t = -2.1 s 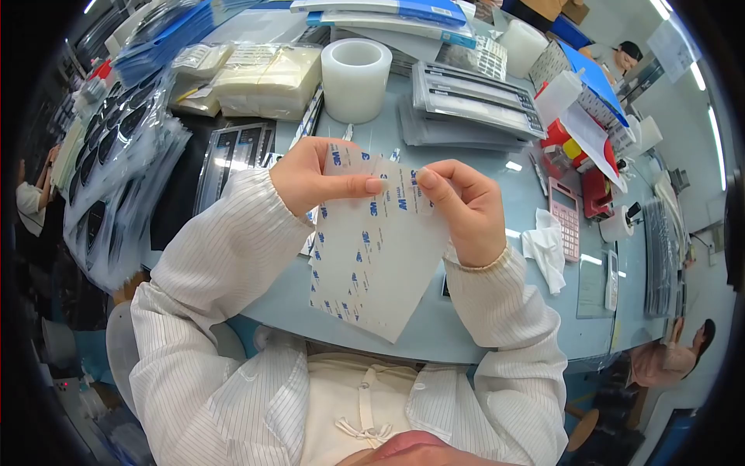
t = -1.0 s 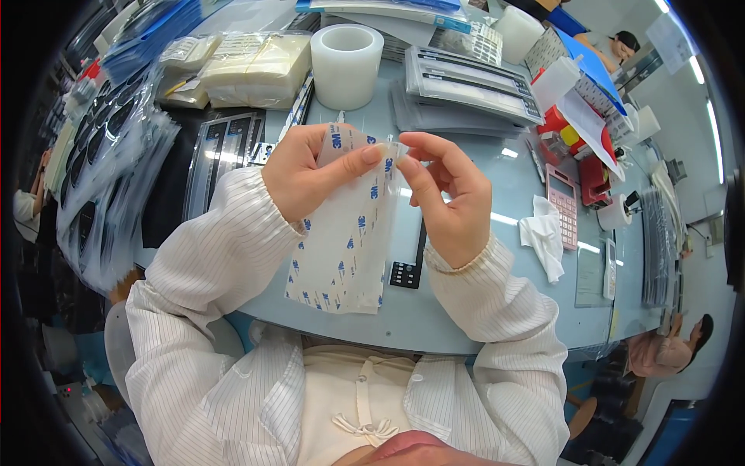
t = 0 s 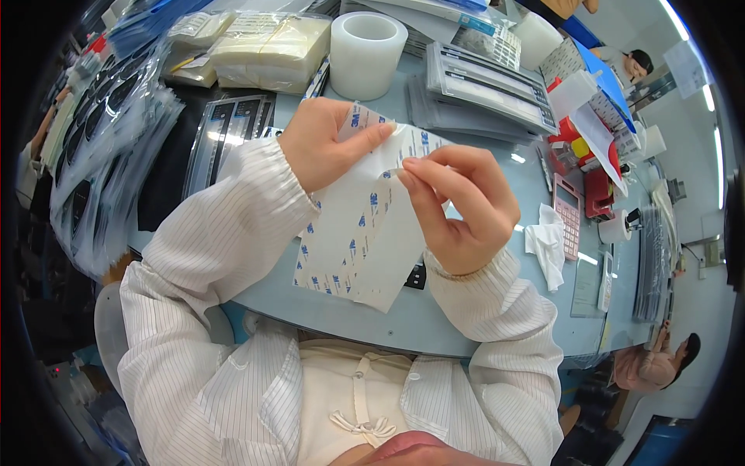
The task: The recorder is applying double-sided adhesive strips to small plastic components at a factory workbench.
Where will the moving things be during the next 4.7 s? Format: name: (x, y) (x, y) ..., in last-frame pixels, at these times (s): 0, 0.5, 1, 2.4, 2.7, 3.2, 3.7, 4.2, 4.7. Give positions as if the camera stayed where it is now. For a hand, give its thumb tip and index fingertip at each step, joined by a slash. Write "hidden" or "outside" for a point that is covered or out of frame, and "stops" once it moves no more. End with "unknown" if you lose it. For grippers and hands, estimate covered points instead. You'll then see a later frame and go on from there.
translucent adhesive backing sheet: (362, 213) (352, 200) (345, 168) (359, 203) (359, 203) (359, 203) (365, 184) (365, 188) (361, 189)
white 3M adhesive strip: (369, 216) (361, 215) hidden (355, 213) (348, 200) (346, 202) (353, 194) (352, 218) (356, 208)
left hand: (391, 132)/(379, 146) (347, 122)/(330, 115) (328, 110)/(328, 67) (331, 166)/(327, 147) (335, 171)/(331, 153) (324, 180)/(330, 150) (344, 264)/(338, 163) (344, 260)/(352, 171) (342, 264)/(349, 170)
right hand: (409, 173)/(416, 164) (399, 226)/(399, 215) (339, 184)/(350, 181) (346, 163)/(354, 135) (358, 202)/(365, 170) (351, 196)/(354, 187) (362, 194)/(364, 189) (361, 227)/(365, 202) (359, 236)/(370, 181)

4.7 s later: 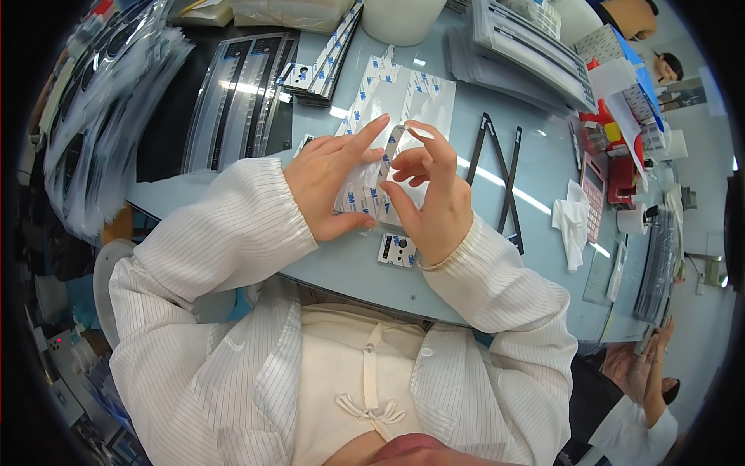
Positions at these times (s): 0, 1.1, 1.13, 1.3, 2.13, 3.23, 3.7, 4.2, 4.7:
translucent adhesive backing sheet: (393, 137) (398, 137) (398, 139) (394, 144) (352, 161) stops
white 3M adhesive strip: (388, 157) (438, 148) (448, 149) (524, 169) (488, 166) (487, 175) stops
left hand: (364, 218)/(383, 114) (361, 219)/(385, 116) (360, 219)/(386, 117) (350, 213)/(382, 117) (367, 276)/(387, 267) (377, 271)/(398, 260) stops
right hand: (387, 188)/(409, 127) (415, 186)/(491, 136) (422, 189)/(506, 138) (487, 197)/(584, 158) (470, 215)/(505, 157) stops

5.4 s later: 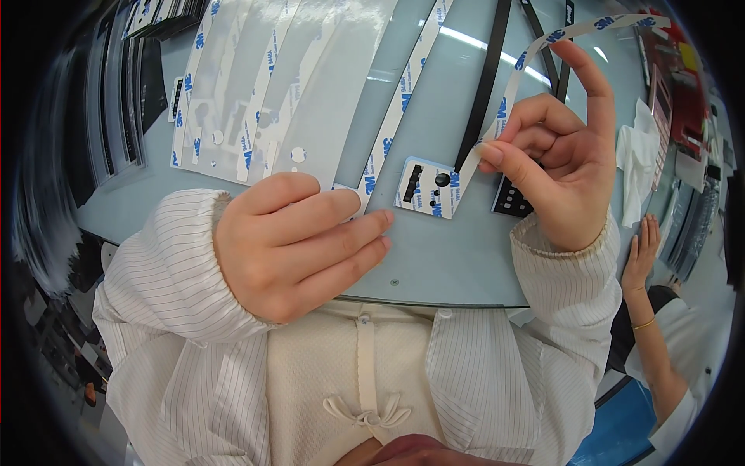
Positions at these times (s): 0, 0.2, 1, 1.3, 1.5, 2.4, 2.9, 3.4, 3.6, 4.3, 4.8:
white 3M adhesive strip: (518, 68) (517, 67) (518, 66) (517, 64) (519, 68) (520, 72) (502, 69) (498, 71) (498, 71) (490, 78) (488, 84)
right hand: (490, 150)/(553, 45) (489, 148)/(555, 46) (490, 147)/(555, 44) (492, 146)/(556, 46) (489, 151)/(555, 53) (501, 140)/(546, 65) (485, 119)/(518, 67) (483, 120)/(517, 65) (487, 118)/(517, 66) (507, 70)/(520, 65) (508, 63)/(523, 60)

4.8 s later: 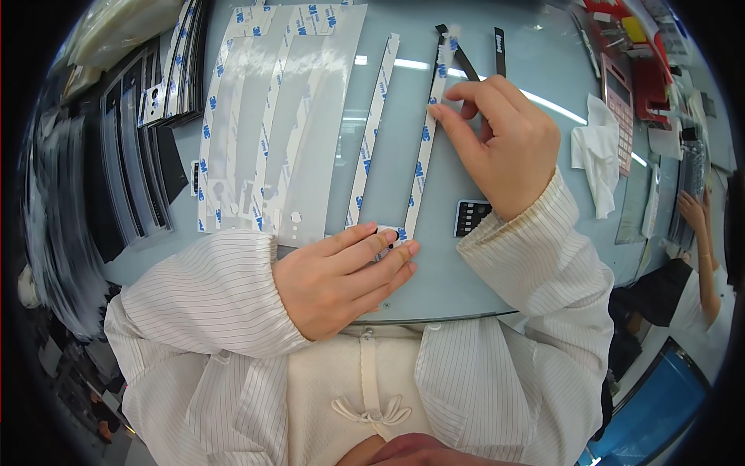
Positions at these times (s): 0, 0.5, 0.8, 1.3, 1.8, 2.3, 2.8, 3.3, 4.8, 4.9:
translucent adhesive backing sheet: (275, 120) (275, 120) (275, 120) (275, 120) (275, 120) (288, 116) (281, 127) hidden (386, 260) (385, 255)
white 3M adhesive strip: (427, 132) (414, 141) (415, 139) (416, 141) (406, 149) (395, 155) (395, 155) (395, 155) hidden hidden
white 3M adhesive strip: (265, 126) (265, 126) (265, 126) (265, 126) (265, 126) (274, 124) (274, 129) hidden (373, 287) (373, 282)
black L-shaped plastic component: (426, 134) (414, 143) (415, 142) (416, 144) (406, 150) (395, 158) (395, 158) (395, 158) hidden hidden
left hand: (366, 298)/(408, 261) (365, 303)/(401, 267) (363, 307)/(403, 269) (371, 300)/(400, 262) (334, 253)/(363, 222) (292, 66)/outside (274, 45)/(288, 2) unknown
right hand: (443, 108)/(456, 101) (436, 142)/(426, 105) (431, 111)/(422, 72) (426, 155)/(421, 103) (402, 251)/(395, 186) (415, 233)/(435, 155) (503, 180)/(542, 130) (488, 237)/(531, 116) (478, 173)/(462, 168) (481, 176)/(466, 172)

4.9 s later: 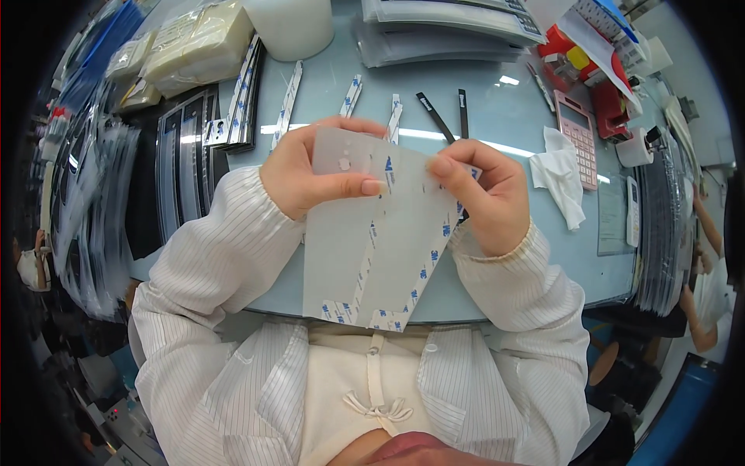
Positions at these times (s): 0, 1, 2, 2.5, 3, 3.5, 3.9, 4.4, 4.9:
translucent adhesive backing sheet: (380, 228) (361, 243) (349, 197) (332, 198) (332, 198) (332, 198) (332, 198) (349, 161) (355, 165)
white 3M adhesive strip: (371, 245) (363, 250) (308, 242) (314, 198) (312, 195) (322, 187) (334, 184) (322, 209) (320, 205)
left hand: (381, 186)/(383, 149) (386, 201)/(387, 191) (328, 111)/(321, 104) (306, 140)/(305, 127) (333, 162)/(326, 153) (325, 166)/(321, 152) (320, 210)/(314, 124) (342, 253)/(348, 162) (340, 245)/(348, 204)
right hand: (432, 168)/(428, 174) (415, 185)/(419, 160) (425, 269)/(461, 238) (341, 134)/(348, 127) (337, 137)/(339, 123) (356, 183)/(357, 162) (361, 175)/(361, 166) (363, 206)/(367, 190) (359, 199)/(360, 190)

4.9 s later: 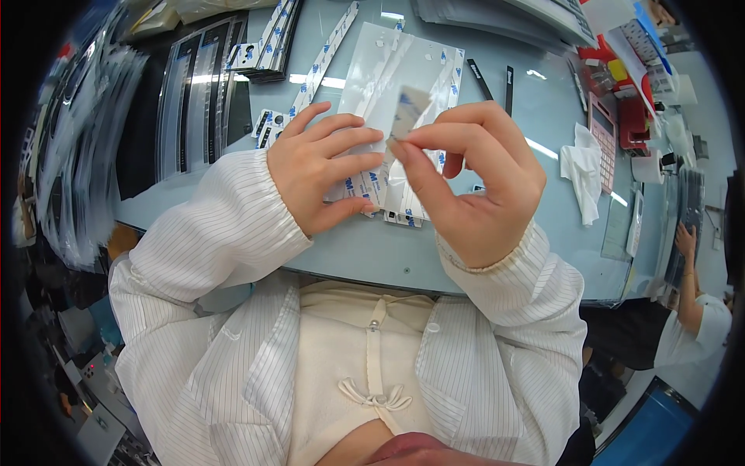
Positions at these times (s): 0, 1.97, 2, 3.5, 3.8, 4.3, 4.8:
translucent adhesive backing sheet: (393, 116) (398, 117) (398, 115) (350, 92) stops
white 3M adhesive strip: (398, 134) (461, 123) (471, 122) (573, 145) stops
black L-shaped plastic component: (509, 96) hidden hidden (514, 147) (526, 158) (521, 158) (516, 176)
left hand: (360, 202)/(376, 157) (364, 217)/(376, 155) (362, 216)/(374, 153) (448, 220)/(491, 195) (442, 213)/(481, 188) (445, 211)/(480, 180) (402, 229)/(443, 197)
right hand: (410, 147)/(419, 135) (440, 169)/(521, 105) (449, 168)/(538, 105) (558, 165)/(597, 146) (560, 165)/(600, 148) stops

